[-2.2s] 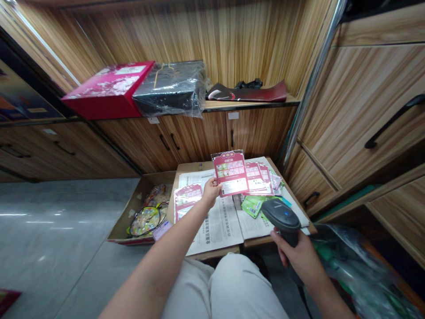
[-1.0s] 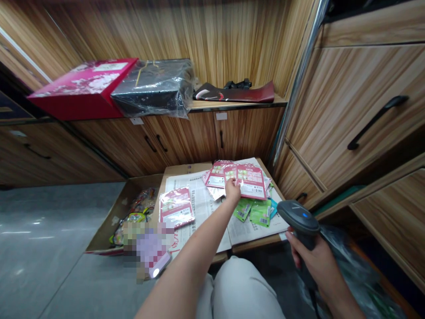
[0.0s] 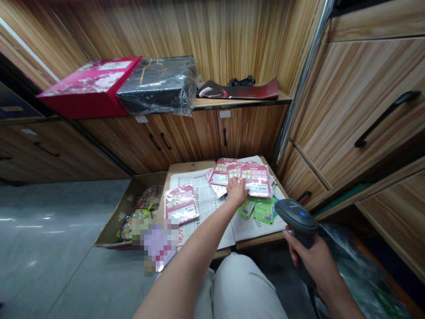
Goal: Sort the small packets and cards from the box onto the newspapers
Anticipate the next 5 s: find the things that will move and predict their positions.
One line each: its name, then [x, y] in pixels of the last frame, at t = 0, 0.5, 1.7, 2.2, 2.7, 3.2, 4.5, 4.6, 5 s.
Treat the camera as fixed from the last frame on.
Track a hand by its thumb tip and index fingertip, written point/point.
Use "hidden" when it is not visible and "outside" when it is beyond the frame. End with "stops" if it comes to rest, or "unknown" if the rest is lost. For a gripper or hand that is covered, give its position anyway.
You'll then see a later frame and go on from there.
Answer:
black handheld barcode scanner: [298, 222] [281, 224] [269, 225] [259, 215] [256, 211] [259, 213] [293, 210] stops
pink foil packet: [181, 205] [181, 205] hidden [172, 200] [215, 177] [215, 177] [256, 180] stops
left hand: [248, 190]/[245, 180] [182, 203]/[181, 193] unknown
right hand: [282, 229]/[286, 233] [265, 236]/[271, 237] [255, 238]/[262, 236] [250, 227]/[256, 226] [245, 222]/[254, 224] [248, 224]/[254, 226] [279, 217]/[283, 220] [279, 217]/[283, 220] [276, 218]/[280, 220]

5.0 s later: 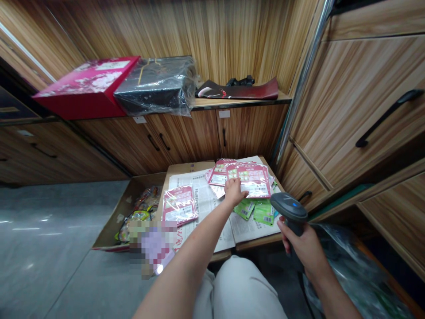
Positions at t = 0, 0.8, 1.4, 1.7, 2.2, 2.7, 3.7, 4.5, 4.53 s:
black handheld barcode scanner: [291, 212] [289, 212] [270, 217] [265, 218] [266, 219] [265, 219] [264, 217] [300, 214] [300, 214]
pink foil packet: [180, 206] [180, 206] [180, 206] [179, 210] [176, 208] [180, 181] [215, 178] [253, 179] [253, 179]
left hand: [248, 193]/[241, 181] [247, 201]/[240, 181] [189, 207]/[181, 198] [184, 215]/[167, 203] [175, 212]/[163, 208] [181, 187]/[177, 183] [211, 183]/[207, 179] [245, 191]/[241, 181] [246, 194]/[242, 182]
right hand: [276, 220]/[280, 222] [275, 221]/[279, 223] [257, 228]/[263, 228] [252, 229]/[258, 229] [252, 230]/[258, 230] [249, 231]/[257, 231] [252, 229]/[258, 230] [284, 220]/[289, 222] [284, 220]/[288, 223]

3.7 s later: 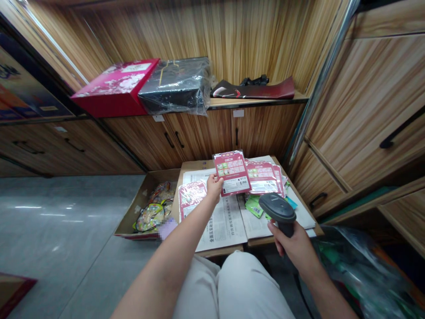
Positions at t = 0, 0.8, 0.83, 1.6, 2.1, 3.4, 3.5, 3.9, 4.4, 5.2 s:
black handheld barcode scanner: [280, 213] [317, 211] [317, 211] [310, 212] [296, 214] [279, 215] [279, 215] [278, 216] [289, 213] [315, 213]
pink foil packet: [232, 173] [267, 176] [267, 176] [265, 177] stops
pink foil packet: [193, 198] [193, 198] [193, 198] [193, 198] [198, 200] [222, 170] [223, 170] [223, 171] [232, 174] [267, 180]
left hand: [225, 178]/[221, 175] [257, 189]/[253, 178] [258, 191]/[254, 179] [259, 196]/[256, 177] [203, 195]/[194, 189] [218, 173]/[215, 171] [220, 173]/[216, 171] [219, 174]/[216, 171] [227, 175]/[222, 173] [258, 186]/[252, 176]
right hand: [268, 222]/[273, 225] [300, 216]/[304, 219] [300, 216]/[303, 219] [295, 218]/[298, 221] [280, 224]/[285, 226] [267, 226]/[272, 227] [267, 226]/[272, 228] [266, 226]/[271, 229] [276, 222]/[279, 223] [300, 219]/[303, 222]

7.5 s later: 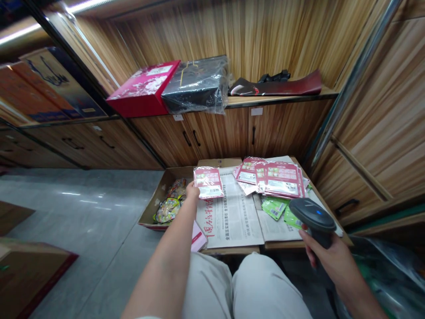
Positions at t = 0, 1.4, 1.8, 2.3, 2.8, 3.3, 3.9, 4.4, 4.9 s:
black handheld barcode scanner: [315, 221] [327, 220] [338, 221] [333, 221] [313, 218] [308, 216] [316, 221] [312, 221] [315, 215]
pink foil packet: [282, 179] [282, 179] [285, 176] [284, 177] [264, 169] [262, 170] [205, 184] [206, 189] [206, 189]
pink foil packet: [209, 183] [212, 191] [212, 191] [212, 191] [212, 191] [212, 191] [212, 191] hidden hidden
left hand: [201, 189]/[200, 181] [254, 186]/[253, 183] [277, 190]/[262, 178] [276, 182]/[268, 181] [258, 185]/[254, 180] [256, 187]/[253, 182] [204, 185]/[201, 183] [199, 200]/[194, 194] [250, 188]/[250, 186]
right hand: [298, 228]/[303, 231] [310, 228]/[314, 230] [320, 227]/[322, 230] [317, 228]/[320, 230] [299, 227]/[304, 231] [295, 222]/[300, 227] [298, 230]/[300, 229] [296, 230]/[299, 229] [302, 223]/[306, 224]

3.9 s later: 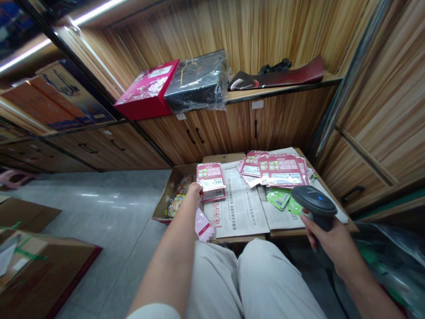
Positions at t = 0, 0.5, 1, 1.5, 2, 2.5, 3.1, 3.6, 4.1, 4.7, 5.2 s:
black handheld barcode scanner: [316, 206] [313, 207] [316, 202] [324, 201] [315, 201] [305, 201] [314, 203] [313, 206] [313, 207] [316, 204] [333, 204]
pink foil packet: [284, 169] [284, 169] [284, 169] [286, 165] [269, 158] [262, 162] [257, 162] [212, 180] [210, 184] stops
left hand: [209, 179]/[206, 178] [205, 193]/[200, 189] [253, 180]/[254, 178] [280, 179]/[266, 169] [267, 176]/[261, 170] [257, 180]/[255, 172] [251, 177]/[247, 171] [208, 178]/[205, 177] [206, 190]/[200, 187] [214, 186]/[215, 180] [270, 181]/[269, 177]
right hand: [298, 215]/[302, 215] [297, 215]/[301, 215] [303, 209]/[308, 211] [312, 209]/[317, 210] unknown

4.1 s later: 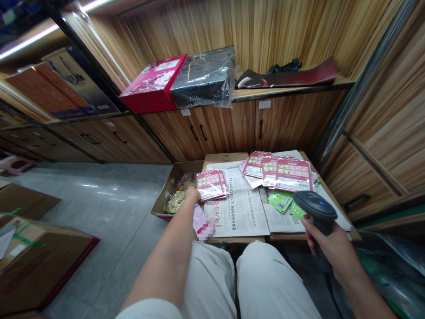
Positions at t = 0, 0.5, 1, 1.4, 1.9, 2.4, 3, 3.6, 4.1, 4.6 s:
black handheld barcode scanner: [318, 212] [321, 210] [339, 211] [340, 211] [343, 209] [323, 204] [319, 200] [327, 202] [326, 206] [324, 206]
pink foil packet: hidden [294, 173] [294, 173] [291, 169] [288, 164] [263, 155] [265, 157] [255, 156] [211, 177] [212, 182]
left hand: [207, 188]/[201, 184] [215, 185]/[217, 178] [273, 183]/[272, 179] unknown
right hand: [299, 217]/[305, 220] [305, 215]/[310, 217] [320, 215]/[324, 218] [322, 215]/[326, 218] [325, 213]/[326, 214] [305, 211]/[311, 214] [303, 205]/[310, 210] [310, 207]/[314, 213] [309, 211]/[312, 217] [307, 212]/[310, 216]

